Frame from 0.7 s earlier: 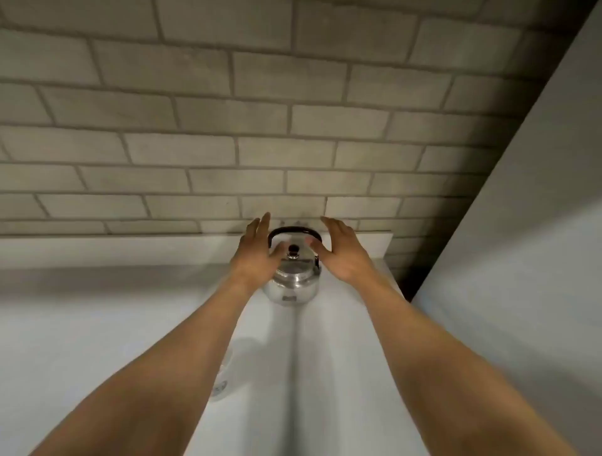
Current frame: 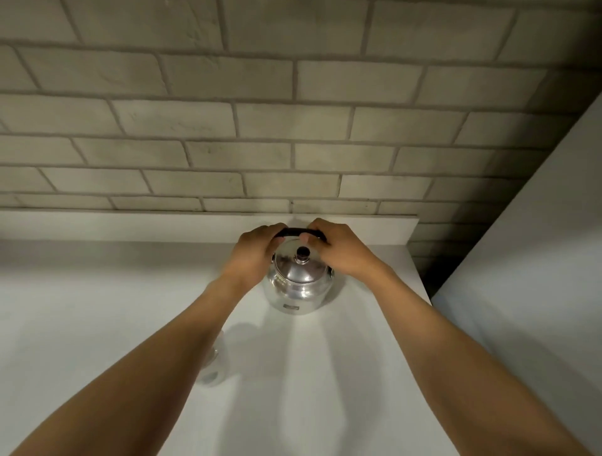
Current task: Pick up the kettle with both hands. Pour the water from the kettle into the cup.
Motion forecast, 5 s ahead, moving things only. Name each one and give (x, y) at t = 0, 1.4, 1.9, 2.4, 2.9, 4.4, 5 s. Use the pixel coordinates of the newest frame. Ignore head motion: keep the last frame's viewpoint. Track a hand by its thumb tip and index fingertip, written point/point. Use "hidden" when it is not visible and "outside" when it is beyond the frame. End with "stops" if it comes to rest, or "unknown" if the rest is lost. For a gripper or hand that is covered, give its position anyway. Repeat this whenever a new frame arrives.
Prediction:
silver kettle with black handle: (299, 275) (296, 385) (282, 365) (287, 352) (292, 350) (285, 342) (282, 341)
left hand: (277, 237)/(287, 234) (292, 391)/(271, 327) (277, 363)/(253, 307) (278, 355)/(254, 305) (274, 355)/(252, 307) (261, 347)/(247, 298) (258, 346)/(243, 299)
right hand: (303, 234)/(305, 241) (248, 304)/(267, 297) (189, 300)/(221, 278) (169, 303)/(202, 278) (171, 303)/(205, 280) (162, 296)/(198, 268) (156, 297)/(197, 268)

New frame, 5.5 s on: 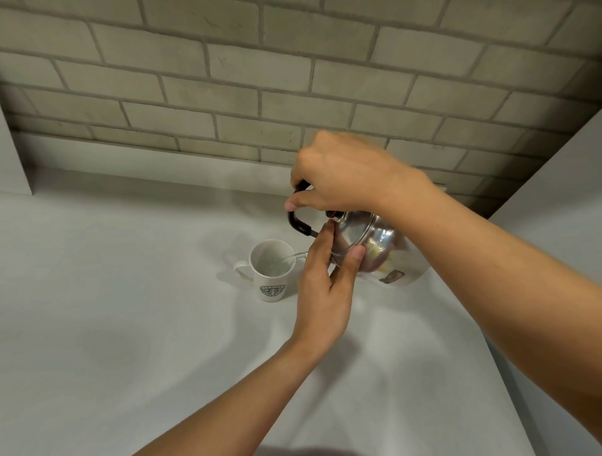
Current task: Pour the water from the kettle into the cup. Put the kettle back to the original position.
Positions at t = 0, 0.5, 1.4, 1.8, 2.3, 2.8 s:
silver kettle with black handle: (375, 242) (365, 257) (371, 259) (352, 217) (333, 202) (329, 203)
left hand: (357, 244)/(336, 214) (356, 261)/(335, 224) (356, 211)/(366, 199) (331, 173)/(340, 169) (316, 171)/(323, 163) (316, 172)/(321, 161)
right hand: (281, 201)/(303, 189) (308, 199)/(318, 194) (379, 208)/(375, 204) (381, 180)/(373, 176) (362, 178)/(355, 181) (357, 182)/(353, 170)

